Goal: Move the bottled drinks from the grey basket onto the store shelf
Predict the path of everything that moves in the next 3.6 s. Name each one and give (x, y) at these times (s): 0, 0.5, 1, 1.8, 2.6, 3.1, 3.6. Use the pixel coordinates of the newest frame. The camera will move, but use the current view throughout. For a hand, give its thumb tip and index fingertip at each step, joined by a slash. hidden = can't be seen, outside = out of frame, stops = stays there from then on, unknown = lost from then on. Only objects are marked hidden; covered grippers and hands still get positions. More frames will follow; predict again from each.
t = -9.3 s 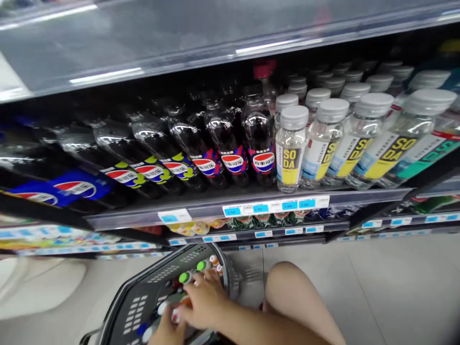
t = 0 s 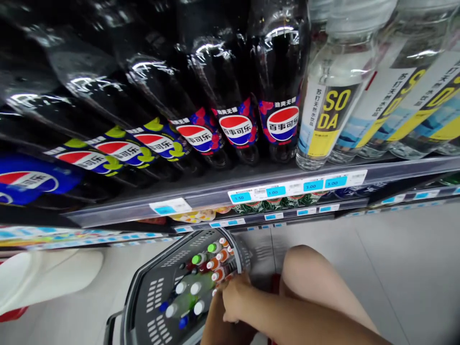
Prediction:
orange carrot juice bottle with white cap: hidden hidden (208, 308) outside outside outside outside
right hand: (221, 325)/(223, 296) (225, 325)/(226, 295) (218, 325)/(213, 291) outside (314, 282)/outside unknown

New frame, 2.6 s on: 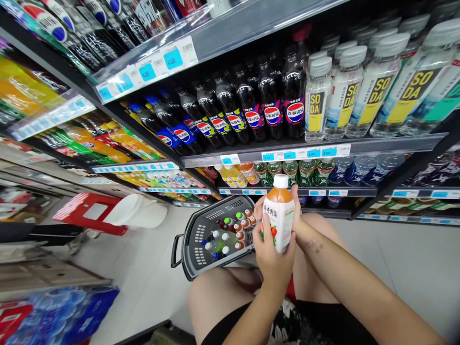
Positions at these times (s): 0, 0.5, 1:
orange carrot juice bottle with white cap: (278, 215) (277, 227) (297, 241)
left hand: (290, 232)/(264, 213) (282, 266)/(267, 224) (286, 279)/(301, 242)

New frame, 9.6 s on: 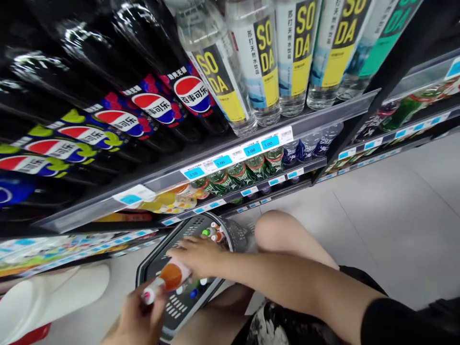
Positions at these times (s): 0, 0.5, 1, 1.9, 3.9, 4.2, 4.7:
orange carrot juice bottle with white cap: (170, 277) (215, 278) (205, 274) (174, 296) (237, 318) (226, 283) (221, 312)
left hand: (157, 292)/(154, 279) outside/(170, 299) outside outside (215, 331)/(263, 295) (214, 322)/(223, 281) outside/(235, 296)
right hand: (189, 278)/(172, 253) (191, 304)/(208, 260) (185, 311)/(199, 264) outside/(182, 286) (207, 236)/(202, 334) (205, 227)/(206, 277) (185, 253)/(192, 313)

